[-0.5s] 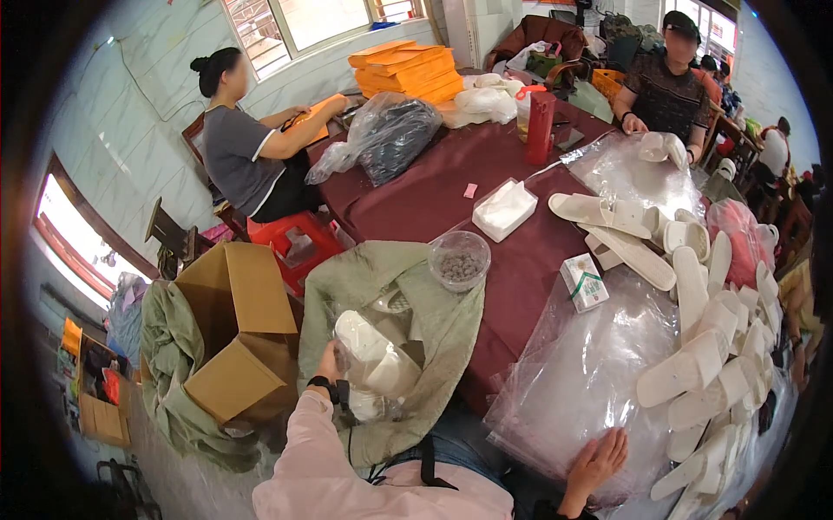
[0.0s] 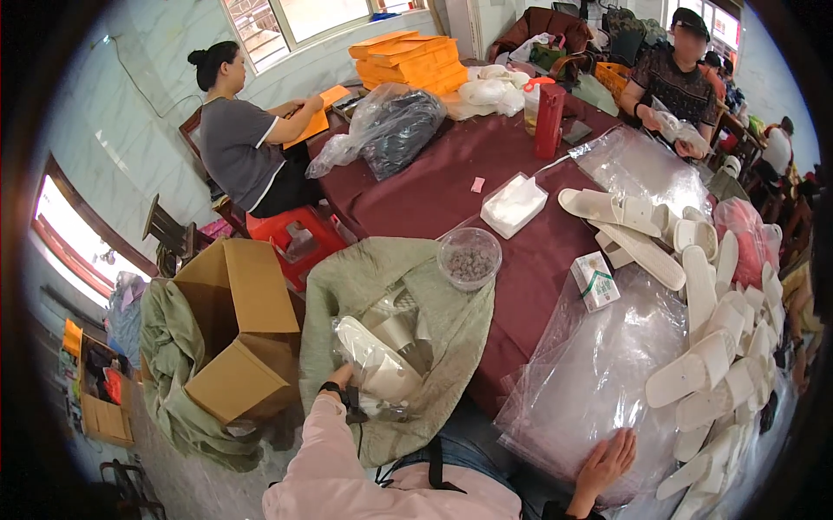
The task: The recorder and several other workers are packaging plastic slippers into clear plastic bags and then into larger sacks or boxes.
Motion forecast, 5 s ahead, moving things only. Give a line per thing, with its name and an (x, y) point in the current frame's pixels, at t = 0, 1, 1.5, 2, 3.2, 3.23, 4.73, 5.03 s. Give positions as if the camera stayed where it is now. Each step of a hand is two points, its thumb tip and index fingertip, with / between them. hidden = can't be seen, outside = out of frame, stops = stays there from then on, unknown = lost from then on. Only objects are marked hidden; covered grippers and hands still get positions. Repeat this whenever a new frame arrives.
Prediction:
green woven sack: (396, 341) (379, 342) (385, 340) (393, 330) (375, 350) (375, 350) (373, 324) (373, 324)
left hand: (355, 361)/(356, 365) (251, 328)/(245, 324) (359, 331)/(334, 304) (319, 228)/(315, 226) (319, 294)/(316, 273) (327, 289)/(322, 270) (569, 414)/(590, 389) (494, 321)/(454, 288)

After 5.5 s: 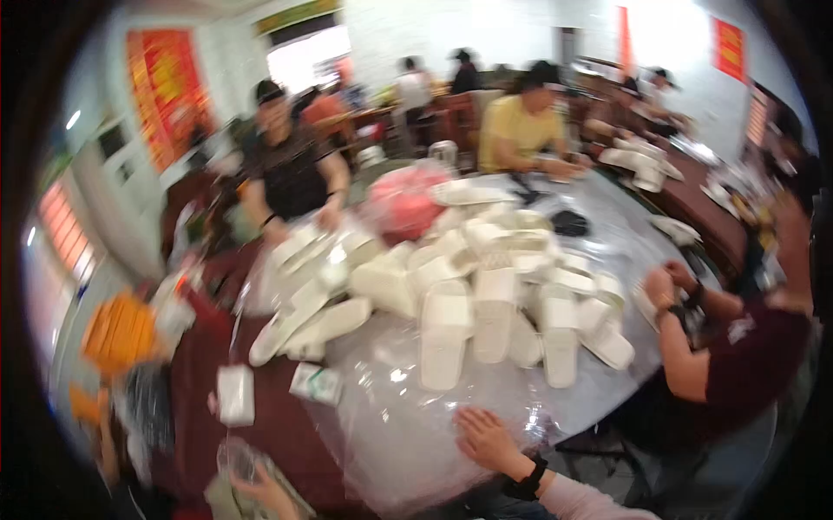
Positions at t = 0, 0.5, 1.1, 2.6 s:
white plastic slipper: (560, 335) (560, 335) (560, 335) (563, 363)
white plastic slipper: (493, 309) (493, 309) (493, 309) (515, 369)
left hand: (258, 461)/(232, 465) (439, 459)/(431, 435) (452, 457)/(446, 434) (457, 456)/(451, 434)
right hand: (465, 436)/(466, 414) (461, 438)/(462, 416) (536, 348)/(544, 330) (532, 395)/(533, 372)

